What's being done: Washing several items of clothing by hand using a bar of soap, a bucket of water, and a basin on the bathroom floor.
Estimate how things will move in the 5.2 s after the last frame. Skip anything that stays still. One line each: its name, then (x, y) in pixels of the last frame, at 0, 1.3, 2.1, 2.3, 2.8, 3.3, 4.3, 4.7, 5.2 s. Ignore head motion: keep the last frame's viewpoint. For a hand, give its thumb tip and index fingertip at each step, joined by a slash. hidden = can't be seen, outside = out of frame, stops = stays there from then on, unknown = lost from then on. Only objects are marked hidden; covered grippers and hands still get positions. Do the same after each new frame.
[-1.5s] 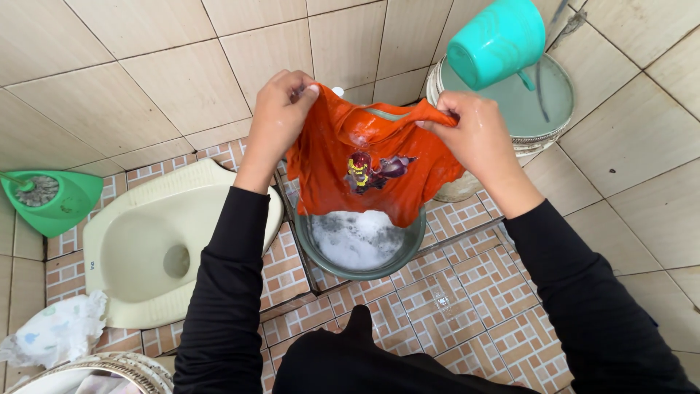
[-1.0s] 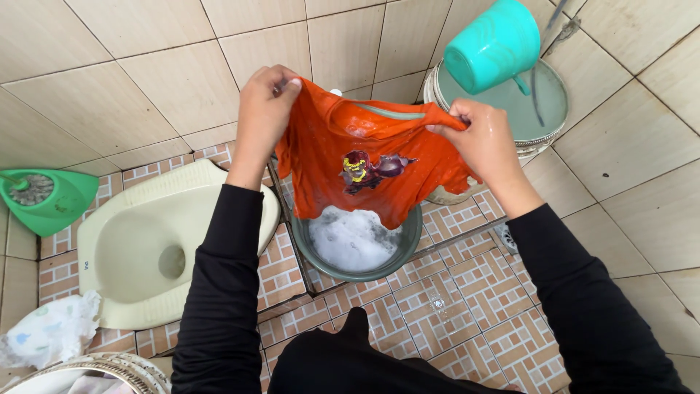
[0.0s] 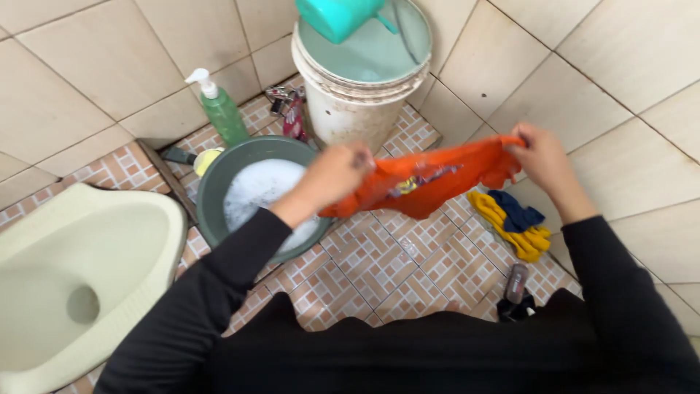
orange printed T-shirt: (424, 182) (426, 251) stops
brown scrub brush: (516, 283) (520, 273) (424, 197) (437, 182) (463, 179) (472, 198) (456, 187) (442, 182) (448, 177)
left hand: (370, 164)/(367, 161) (381, 263)/(373, 245) (382, 269)/(368, 232) stops
right hand: (509, 145)/(516, 148) (502, 277)/(531, 275) (422, 209)/(420, 195) (427, 192)/(431, 178) (453, 184)/(462, 172) (433, 198)/(437, 194) (450, 192)/(459, 178) (436, 180)/(434, 181) (437, 182)/(436, 175)

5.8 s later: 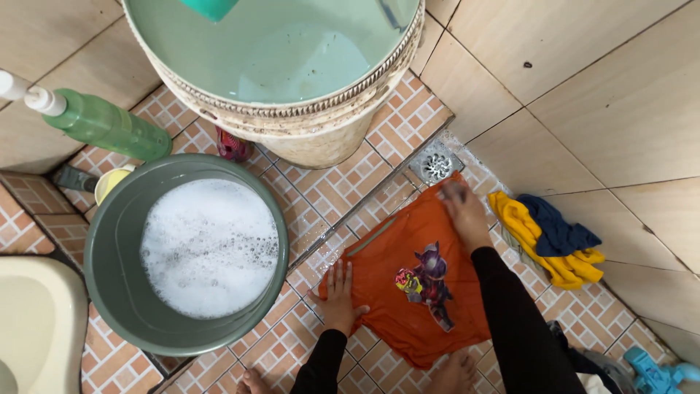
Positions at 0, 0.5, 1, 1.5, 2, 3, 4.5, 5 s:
brown scrub brush: (453, 196) (496, 217) (543, 316) (528, 297) (518, 284) (468, 319) (532, 310) (545, 342)
left hand: (369, 312)/(348, 263) (376, 287)/(365, 252) (422, 238)/(436, 210) (418, 244)/(436, 217) (417, 245)/(436, 217) (432, 356)/(424, 307) outside/(434, 389) (412, 332)/(424, 278)
right hand: (440, 201)/(441, 189) (481, 217)/(495, 203) (527, 298)/(543, 292) (519, 290)/(516, 283) (509, 281)/(518, 268) (468, 316)/(467, 312) (518, 307)/(536, 291) (518, 331)/(531, 317)

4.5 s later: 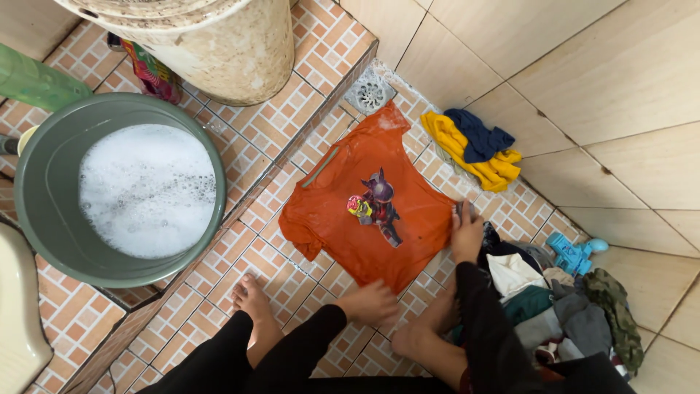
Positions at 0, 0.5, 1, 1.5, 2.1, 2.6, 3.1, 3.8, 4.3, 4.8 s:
orange printed T-shirt: (370, 202) (377, 205) (376, 204) (375, 202) (388, 191) (364, 202) (367, 209) (360, 207) stops
brown scrub brush: (465, 214) (473, 234) (463, 237) (405, 233) (394, 248) (375, 264) (359, 255) (304, 226) (294, 185) (334, 155)
left hand: (391, 305)/(387, 297) (365, 255)/(369, 204) (364, 251)/(368, 201) (361, 236)/(367, 208) (355, 250)/(363, 227) (346, 277)/(353, 261) (373, 303)/(384, 292) (330, 271)/(335, 249) (313, 245)/(293, 218) (313, 245)/(288, 215)
right hand: (453, 214)/(466, 197) (450, 230)/(460, 217) (442, 231)/(453, 223) (401, 241)/(405, 229) (388, 258)/(394, 240) (373, 274)/(380, 255) (366, 258)/(356, 250) (315, 223)/(291, 222) (291, 189)/(291, 183) (327, 161)/(329, 157)

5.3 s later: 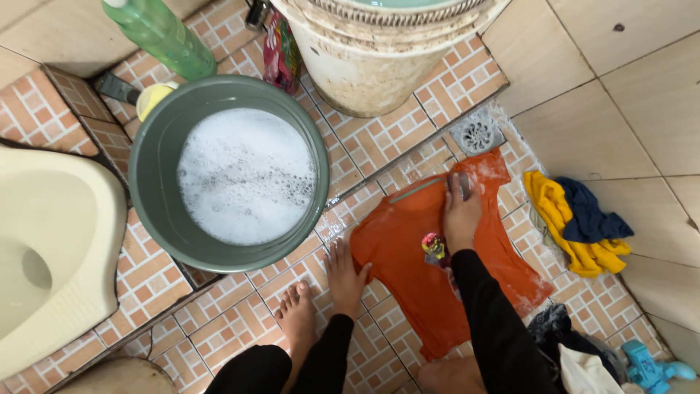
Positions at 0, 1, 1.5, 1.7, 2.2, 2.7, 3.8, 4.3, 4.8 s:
orange printed T-shirt: (441, 254) (452, 258) (458, 257) (455, 258) (448, 250) (451, 252) (508, 257) (491, 247) (510, 344)
brown scrub brush: (460, 187) (372, 260) (354, 280) (377, 251) (498, 239) (556, 264) hidden (531, 258) (531, 258)
left hand: (372, 264)/(349, 241) (396, 237)/(392, 229) (399, 235)/(392, 215) (396, 235)/(393, 221) (379, 229)/(378, 211) (391, 224)/(390, 212) (525, 209)/(480, 99) (436, 191)/(421, 90) (455, 169)/(472, 11)
right hand: (441, 189)/(448, 184) (364, 260)/(370, 246) (354, 279)/(359, 274) (360, 268)/(363, 258) (489, 250)/(506, 235) (516, 247)/(531, 233) (579, 277)/(586, 264) (576, 277)/(581, 266) (579, 387)/(566, 372)

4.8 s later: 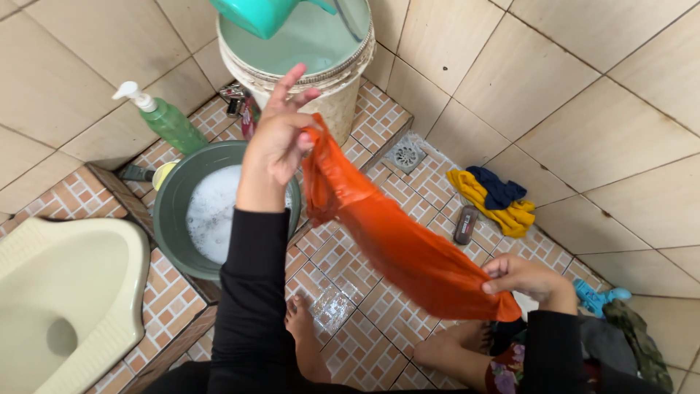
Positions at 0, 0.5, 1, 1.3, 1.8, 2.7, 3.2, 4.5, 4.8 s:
orange printed T-shirt: (402, 243) (405, 249) (394, 236) (397, 229) (397, 230) (402, 235) (401, 234) (408, 233) (401, 235)
brown scrub brush: (466, 225) (466, 225) (479, 216) (384, 276) (408, 264) (465, 224) (468, 219) (358, 224) (437, 172)
left hand: (315, 129)/(304, 68) (410, 157)/(405, 137) (386, 280)/(391, 266) (381, 311)/(371, 267) (380, 320)/(369, 269) (376, 291)/(357, 251) (374, 287)/(356, 249) (372, 272)/(348, 235) (366, 267)/(348, 233)
right hand: (484, 288)/(478, 284) (461, 272)/(464, 271) (465, 223)/(484, 203) (383, 276)/(389, 260) (409, 273)/(409, 265) (450, 226)/(451, 219) (452, 225)/(454, 218) (364, 228)/(360, 217) (427, 179)/(430, 172)

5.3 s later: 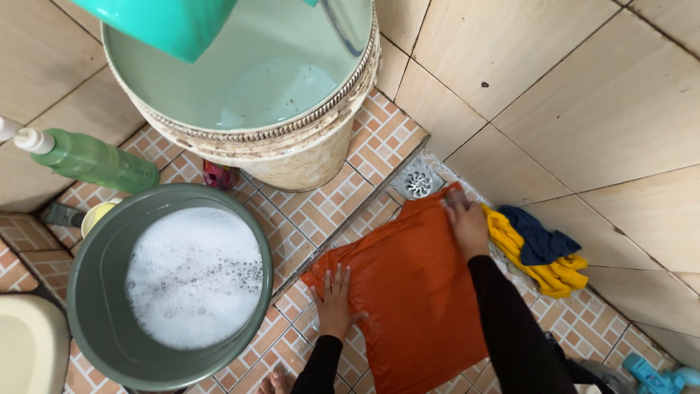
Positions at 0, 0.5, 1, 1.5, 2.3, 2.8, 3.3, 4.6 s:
orange printed T-shirt: (416, 290) (414, 291) (410, 286) (419, 289) (429, 290) (428, 288) (474, 325) (401, 268)
brown scrub brush: (455, 201) (447, 193) (407, 221) (347, 275) (343, 326) (519, 284) (581, 363) hidden
left hand: (366, 315)/(346, 265) (366, 318)/(345, 267) (358, 310)/(346, 282) (353, 313)/(351, 307) (370, 267)/(370, 254) (366, 255)/(364, 245) (513, 275)/(511, 270) (436, 291)/(450, 286)
right hand: (438, 212)/(440, 200) (432, 201)/(434, 191) (398, 227)/(396, 221) (342, 289)/(341, 269) (339, 332)/(341, 326) (503, 288)/(525, 269) (472, 302)/(476, 258) (436, 325)/(436, 312)

